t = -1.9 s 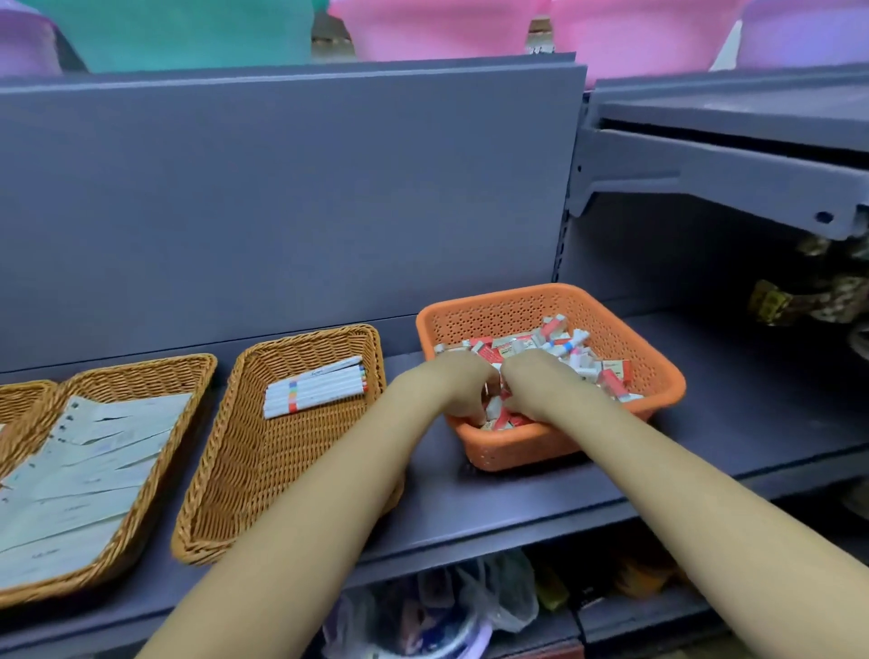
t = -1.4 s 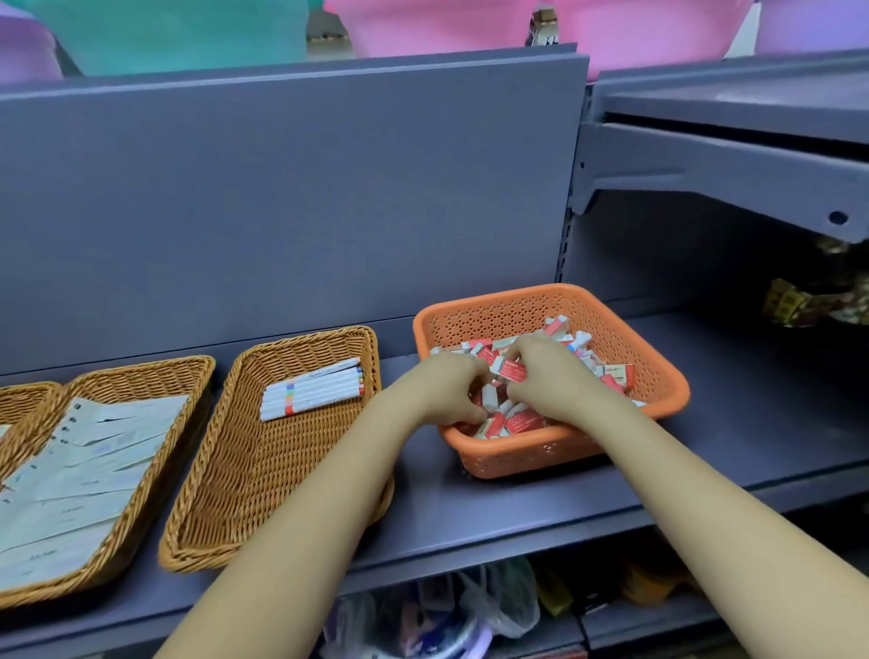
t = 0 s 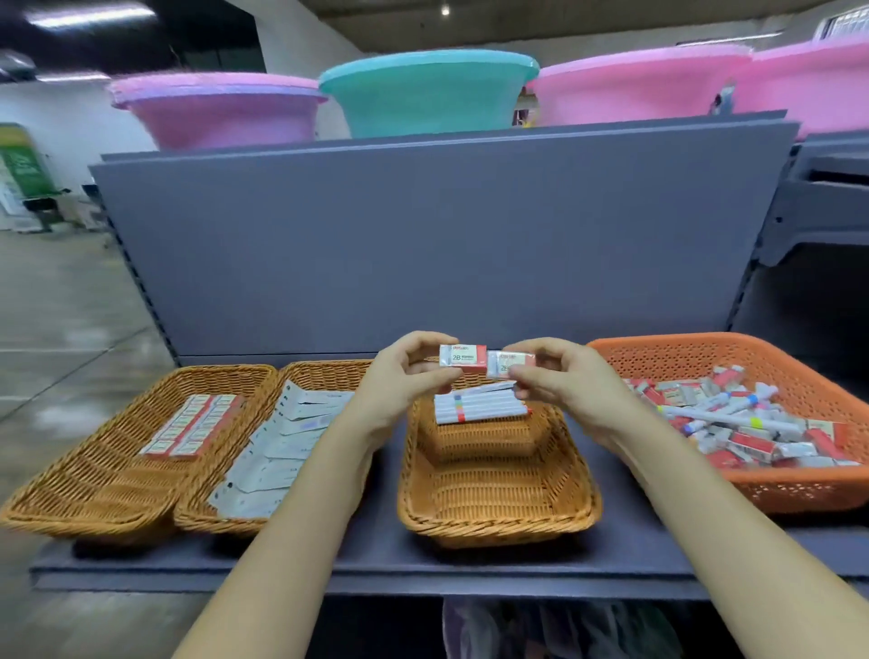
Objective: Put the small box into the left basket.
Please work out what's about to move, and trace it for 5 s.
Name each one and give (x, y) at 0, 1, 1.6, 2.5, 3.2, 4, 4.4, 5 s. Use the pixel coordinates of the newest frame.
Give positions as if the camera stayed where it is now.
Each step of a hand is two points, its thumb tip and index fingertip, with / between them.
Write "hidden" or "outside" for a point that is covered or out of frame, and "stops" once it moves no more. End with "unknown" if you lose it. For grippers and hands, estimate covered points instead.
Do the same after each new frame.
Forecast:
small red and white eraser box: (463, 356) (157, 399) (138, 447) (148, 463) stops
small red and white eraser box: (511, 363) (199, 389) (172, 446) (177, 464) stops
left hand: (461, 371)/(459, 345) (161, 409)/(159, 391) (139, 454)/(159, 435) (153, 458)/(165, 444) (174, 422)/(183, 410) (385, 399)/(386, 380) (521, 404)/(511, 386) (646, 373)/(634, 362)
right hand: (505, 371)/(501, 356) (187, 396)/(195, 377) (151, 456)/(179, 438) (167, 464)/(186, 435) (180, 425)/(199, 408) (409, 402)/(425, 390) (554, 415)/(571, 403) (705, 400)/(723, 378)

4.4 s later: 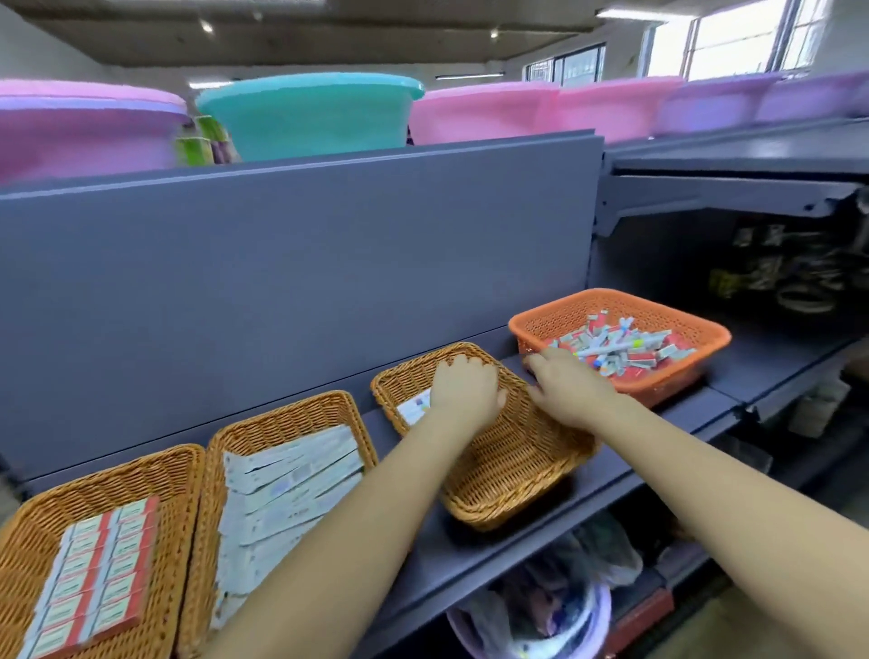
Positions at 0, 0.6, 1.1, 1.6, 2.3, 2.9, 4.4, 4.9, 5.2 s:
small red and white eraser box: hidden hidden hidden hidden (596, 306) (589, 322) (530, 354) (436, 395) (314, 465)
small red and white eraser box: hidden hidden hidden hidden (636, 293) (635, 294) (569, 343) (475, 384) (368, 438)
left hand: (503, 382)/(482, 371) (568, 330)/(552, 326) (544, 337)/(540, 342) (546, 330)/(544, 335) (602, 315)/(590, 304) (590, 315)/(591, 326) (534, 367)/(529, 345) (441, 411)/(434, 388) (316, 483)/(309, 451)
right hand: (527, 382)/(531, 370) (606, 339)/(607, 320) (582, 330)/(578, 330) (578, 326)/(567, 330) (630, 312)/(620, 288) (627, 305)/(618, 303) (569, 358)/(558, 338) (477, 397)/(462, 375) (371, 450)/(355, 428)

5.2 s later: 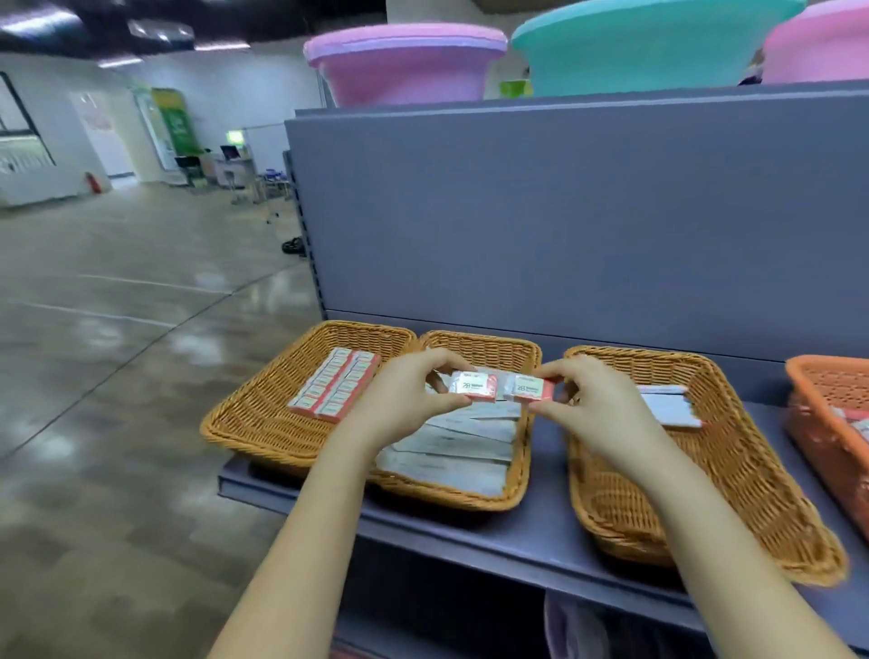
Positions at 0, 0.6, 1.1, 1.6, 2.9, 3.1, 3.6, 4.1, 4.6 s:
small red and white eraser box: (474, 385) (332, 365) (305, 386) (295, 415) stops
small red and white eraser box: (528, 389) (369, 362) (330, 388) (312, 424) (321, 423) stops
left hand: (469, 400)/(476, 372) (335, 375)/(339, 352) (304, 392)/(316, 373) (301, 412)/(305, 393) (300, 413)/(308, 399) (313, 388)/(317, 380) (422, 375)/(431, 358) (630, 411)/(619, 388) (846, 422)/(826, 397)
right hand: (528, 401)/(523, 374) (364, 367)/(369, 350) (323, 392)/(337, 374) (304, 425)/(327, 406) (326, 413)/(337, 399) (321, 398)/(336, 387) (445, 376)/(455, 365) (671, 415)/(684, 396) outside

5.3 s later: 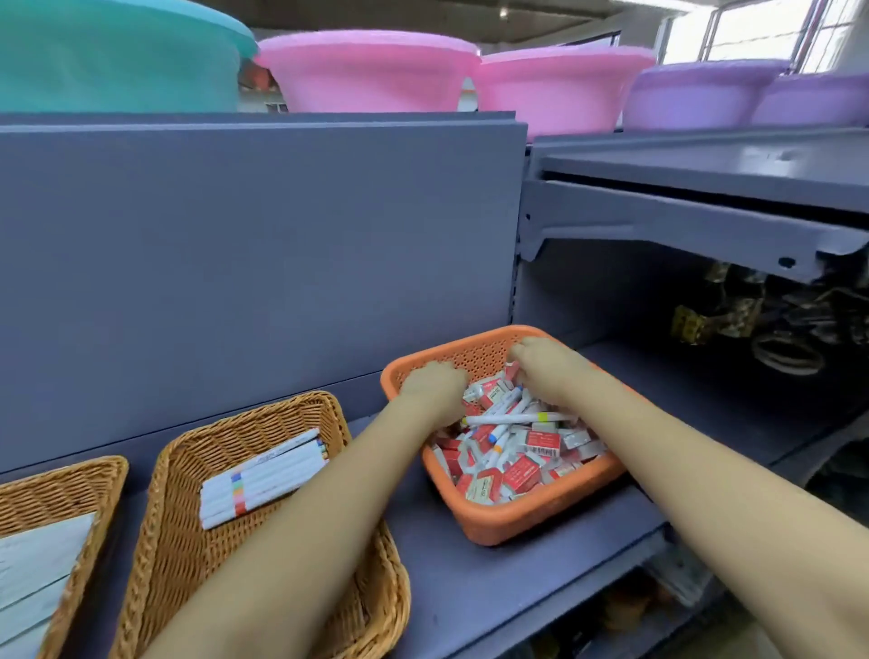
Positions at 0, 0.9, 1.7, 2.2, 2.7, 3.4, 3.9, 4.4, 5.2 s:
small red and white eraser box: hidden (455, 383) (357, 417) (300, 440) (171, 524) outside outside outside outside
small red and white eraser box: hidden (501, 346) (405, 401) (348, 429) (254, 488) outside outside outside outside
left hand: (459, 401)/(459, 385) (453, 387)/(448, 369) (335, 394)/(354, 421) (284, 438)/(307, 425) (178, 539)/(175, 504) outside outside outside outside
right hand: (521, 367)/(511, 357) (500, 355)/(501, 350) (410, 421)/(408, 386) (354, 445)/(351, 409) (259, 499)/(267, 463) outside outside outside outside

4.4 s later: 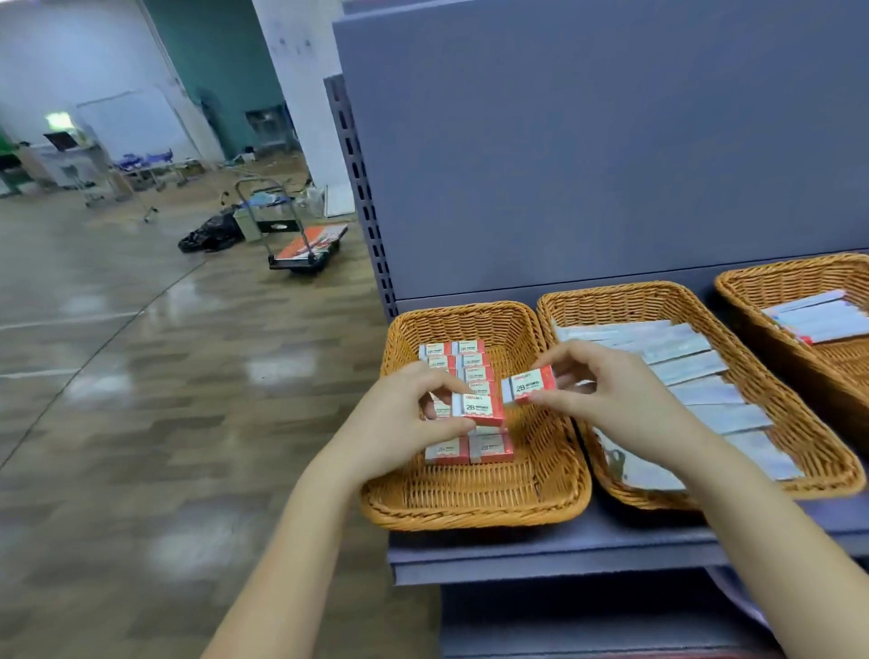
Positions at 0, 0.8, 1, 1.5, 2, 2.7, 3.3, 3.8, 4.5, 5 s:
small red and white eraser box: (477, 406) (446, 461) (448, 466) stops
small red and white eraser box: (528, 385) (486, 462) (490, 468) stops
left hand: (476, 417)/(477, 388) (451, 467)/(448, 428) (451, 470)/(448, 434) (453, 471)/(446, 437) (455, 477)/(444, 440) (496, 366)/(484, 346) (795, 306)/(749, 291) outside outside outside
right hand: (523, 395)/(530, 370) (476, 473)/(490, 440) (486, 472)/(498, 438) (497, 469)/(498, 440) (497, 467)/(498, 437) (527, 359)/(535, 350) (850, 303)/(846, 291) outside outside outside

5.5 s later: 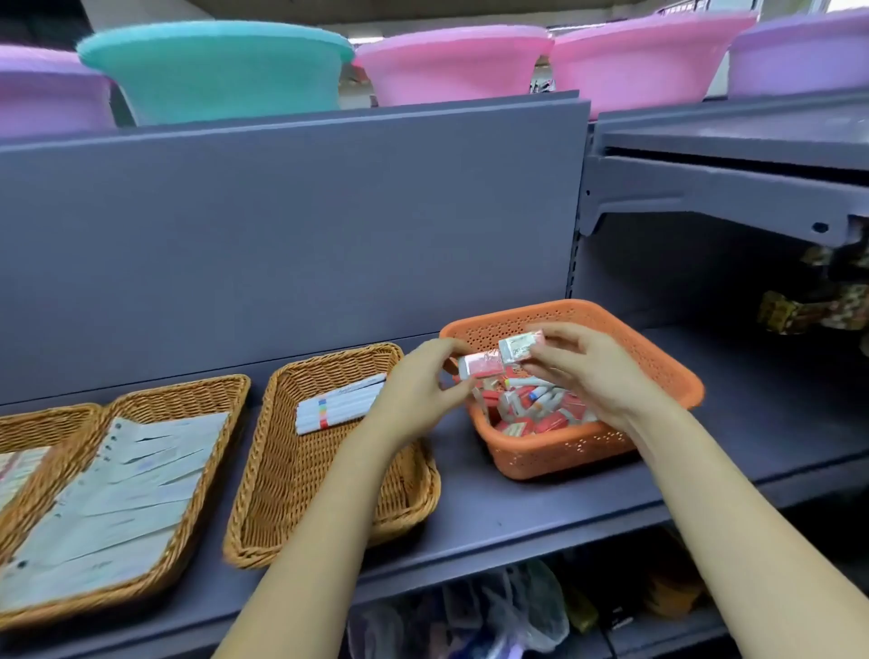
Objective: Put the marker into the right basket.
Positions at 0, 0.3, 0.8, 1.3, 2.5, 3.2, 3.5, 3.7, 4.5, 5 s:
small red and white eraser box: (481, 364) (384, 373) (228, 403) (112, 433) outside outside outside outside outside outside
small red and white eraser box: (521, 347) (420, 363) (253, 400) (153, 423) outside outside outside outside stops
left hand: (471, 376)/(475, 350) (358, 367)/(375, 376) (211, 415)/(221, 397) (99, 437)/(100, 420) outside outside outside outside outside (14, 449)/(29, 434)
right hand: (528, 349)/(522, 331) (420, 374)/(417, 343) (249, 420)/(245, 393) (142, 435)/(152, 409) outside outside outside outside outside (44, 447)/(72, 424)

